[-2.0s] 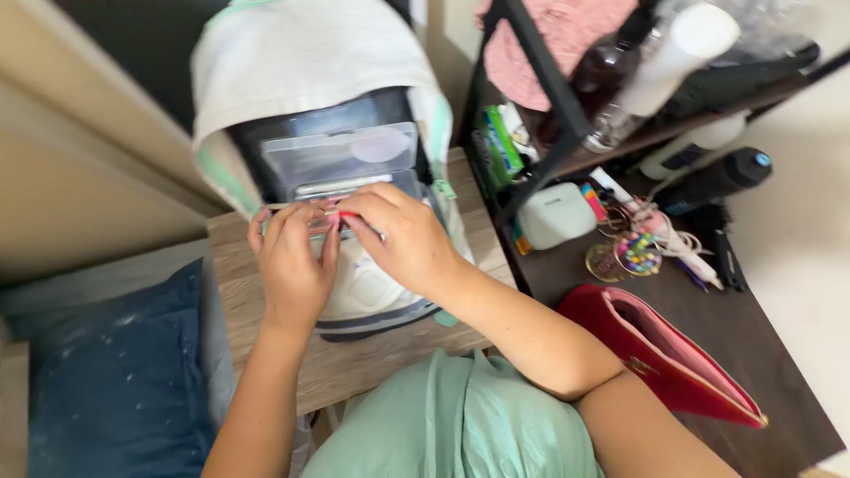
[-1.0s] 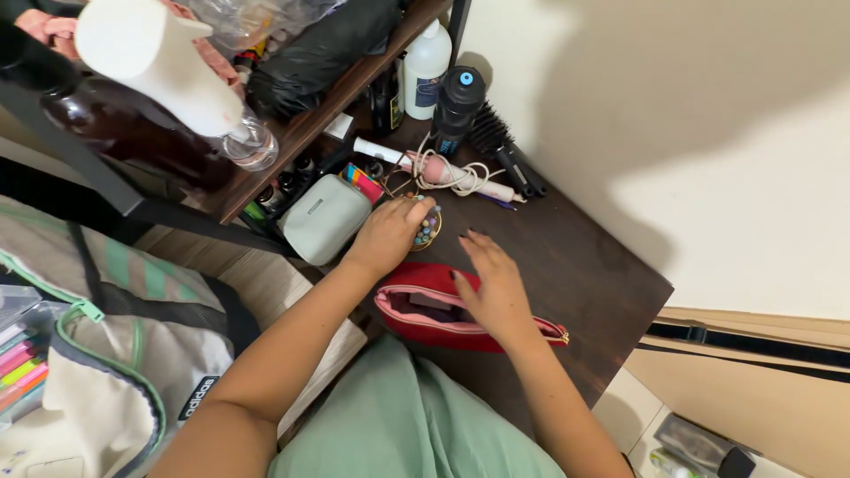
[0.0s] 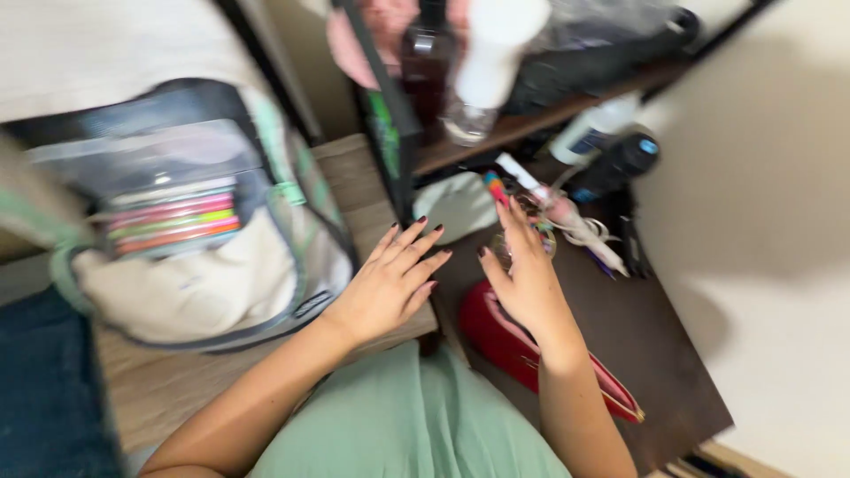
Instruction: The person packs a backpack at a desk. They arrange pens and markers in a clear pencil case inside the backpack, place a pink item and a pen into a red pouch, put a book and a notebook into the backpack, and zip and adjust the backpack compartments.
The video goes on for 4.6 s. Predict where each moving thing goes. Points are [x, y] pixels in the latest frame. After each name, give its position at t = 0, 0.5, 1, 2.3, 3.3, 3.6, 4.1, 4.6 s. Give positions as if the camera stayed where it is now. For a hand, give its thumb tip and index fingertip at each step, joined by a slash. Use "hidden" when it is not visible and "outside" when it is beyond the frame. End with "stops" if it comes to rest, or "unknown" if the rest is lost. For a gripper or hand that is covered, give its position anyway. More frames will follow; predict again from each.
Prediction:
bright pink pen: [173, 212] [173, 212] [173, 212] [539, 273] hidden hidden hidden hidden
left hand: [432, 288]/[446, 254] [122, 276]/[102, 248] [121, 263]/[103, 232] [456, 306]/[478, 272] [509, 298]/[531, 271] [467, 290]/[485, 260] [223, 289]/[221, 263] [120, 283]/[96, 254]
right hand: [485, 253]/[500, 205] [202, 245]/[183, 208] [158, 233]/[148, 199] [577, 289]/[590, 276] [547, 266]/[577, 241] [529, 268]/[563, 229] [267, 287]/[248, 249] [178, 248]/[185, 207]

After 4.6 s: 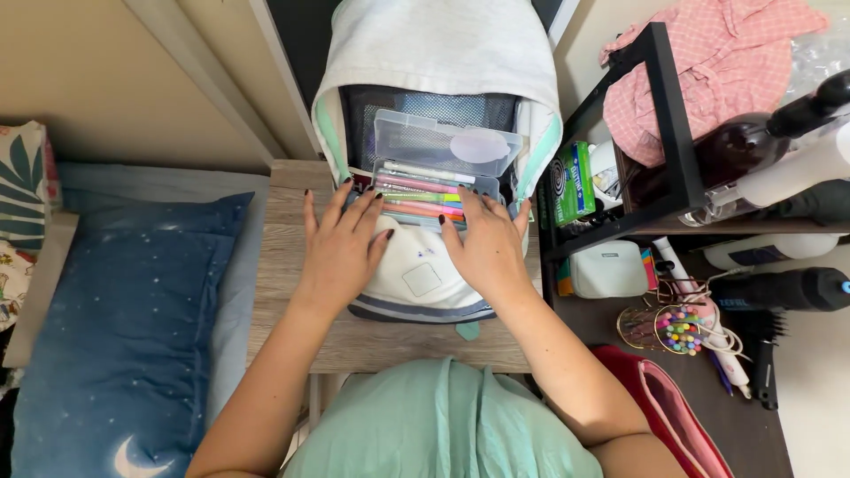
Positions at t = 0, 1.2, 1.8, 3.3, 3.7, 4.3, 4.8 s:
neon yellow-green pen: [418, 197] [619, 302] [772, 379] hidden hidden hidden hidden
left hand: [386, 235]/[377, 201] [608, 315]/[636, 296] [684, 365]/[702, 359] [650, 356]/[681, 313] [651, 352]/[679, 316] [425, 223]/[424, 191] [412, 211]/[406, 180]
right hand: [445, 224]/[462, 190] [650, 316]/[659, 293] [817, 406]/[837, 402] [684, 340]/[718, 319] [677, 327]/[721, 301] [471, 243]/[485, 199] [449, 205]/[471, 170]

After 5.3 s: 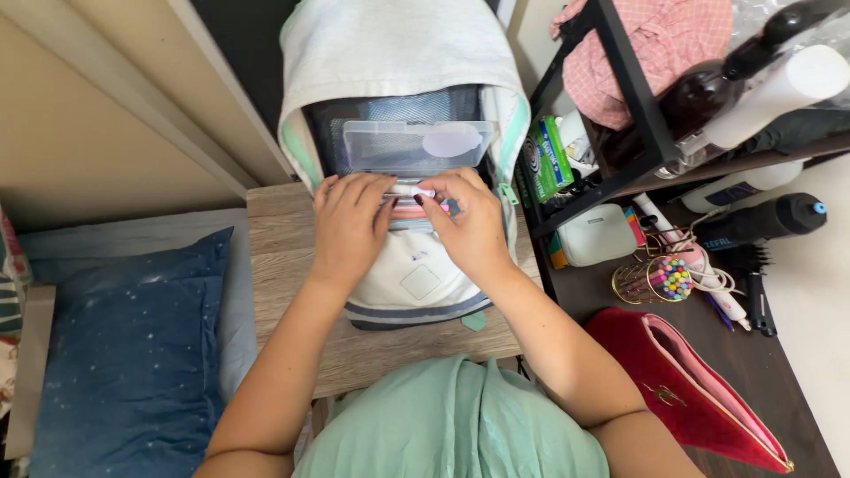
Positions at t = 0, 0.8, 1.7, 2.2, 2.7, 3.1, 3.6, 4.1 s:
white pen: [409, 190] [728, 308] [744, 306] hidden hidden hidden hidden hidden
left hand: [392, 203]/[390, 180] [658, 326]/[686, 287] [680, 311]/[705, 302] [677, 311]/[704, 303] [680, 311]/[710, 299] [608, 293]/[630, 270] [378, 252]/[358, 220] [383, 241]/[368, 208]
right hand: [424, 202]/[424, 188] [784, 327]/[809, 314] [772, 315]/[787, 310] [734, 322]/[740, 313] [751, 321]/[787, 295] [637, 284]/[652, 240] [442, 234]/[448, 196] [438, 222]/[441, 192]

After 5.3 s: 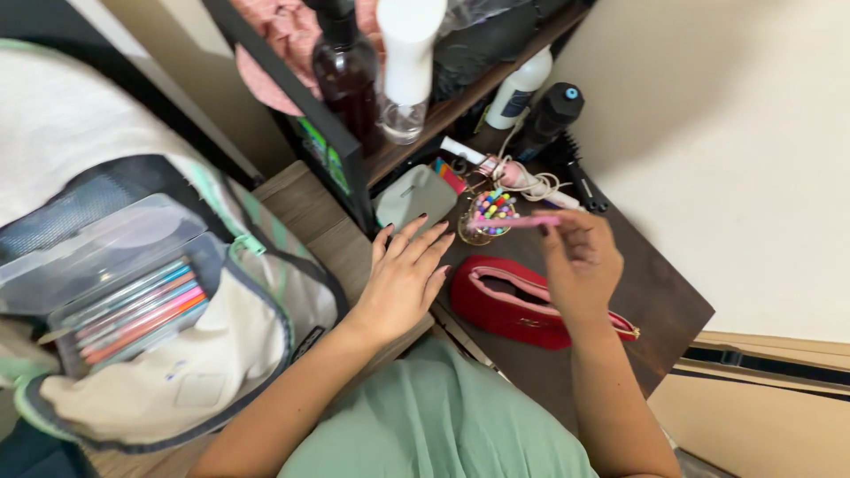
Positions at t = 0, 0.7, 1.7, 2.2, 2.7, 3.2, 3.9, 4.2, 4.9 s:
light pink pen: [514, 222] [539, 199] hidden hidden hidden hidden hidden hidden hidden
pale teal pen: [125, 295] [125, 295] [125, 295] [125, 295] [125, 295] [125, 295] [125, 295] [125, 295] [161, 304]
left hand: [444, 272]/[448, 238] [483, 241]/[494, 215] [473, 242]/[490, 215] [462, 261]/[473, 231] [439, 277]/[452, 250] [213, 343]/[197, 314] [122, 358]/[77, 335] [117, 340]/[105, 320] [142, 326]/[126, 316]
right hand: [544, 229]/[556, 217] [554, 196]/[560, 189] [503, 224]/[515, 178] [493, 219]/[495, 184] [478, 221]/[484, 190] [279, 314]/[252, 284] [147, 316]/[125, 290] [155, 323]/[136, 313] [161, 304]/[155, 300]

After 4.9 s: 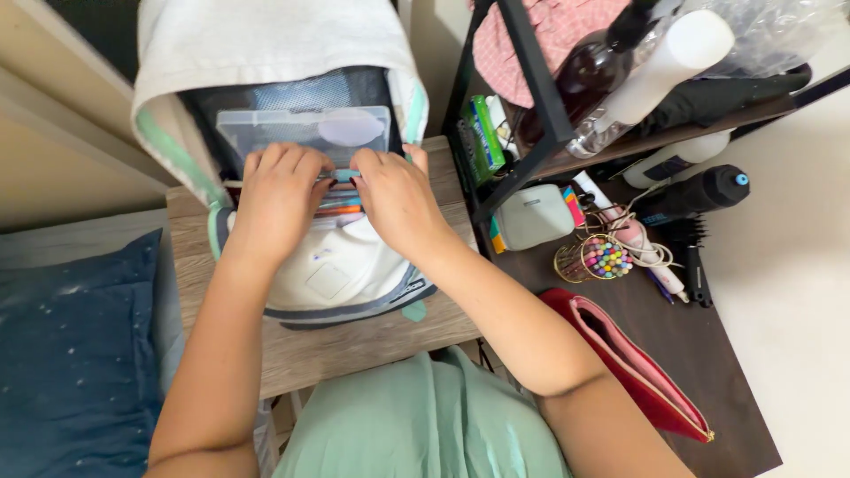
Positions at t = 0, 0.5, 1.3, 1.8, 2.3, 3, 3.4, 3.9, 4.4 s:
pale teal pen: [336, 175] [633, 243] hidden hidden hidden hidden hidden hidden hidden
blue glitter pen: [311, 166] [311, 166] [311, 166] [311, 166] [311, 166] [311, 166] [311, 166] [295, 179] [491, 263]
left hand: [329, 185]/[328, 169] [583, 266]/[599, 235] [590, 288]/[613, 265] [591, 284]/[615, 259] [431, 232]/[443, 208] [299, 227]/[275, 196] [299, 225]/[274, 188] [301, 230]/[271, 181] [467, 280]/[480, 257]
right hand: [358, 175]/[357, 169] [677, 256]/[679, 239] [649, 266]/[653, 250] [627, 271]/[661, 232] [488, 251]/[484, 211] [331, 201]/[336, 162] [326, 193]/[336, 163] [299, 191]/[290, 173] [515, 267]/[515, 240]

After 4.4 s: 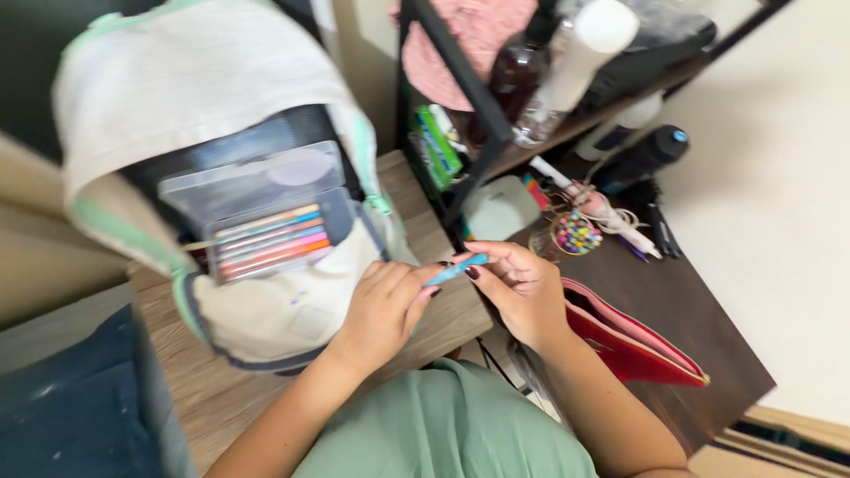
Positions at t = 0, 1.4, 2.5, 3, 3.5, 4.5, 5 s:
dusty pink pen: [271, 240] [271, 240] [271, 240] [271, 240] [281, 248] [649, 229] [633, 217]
left hand: [433, 294]/[439, 269] [565, 259]/[584, 238] [283, 280]/[274, 259] [263, 284]/[240, 260] [267, 268]/[256, 247] [568, 285]/[580, 260] [587, 265]/[599, 247]
right hand: [476, 270]/[469, 245] [603, 233]/[603, 208] [346, 267]/[327, 235] [301, 250]/[296, 215] [282, 256]/[274, 243] [681, 236]/[694, 221] [641, 221]/[648, 207]

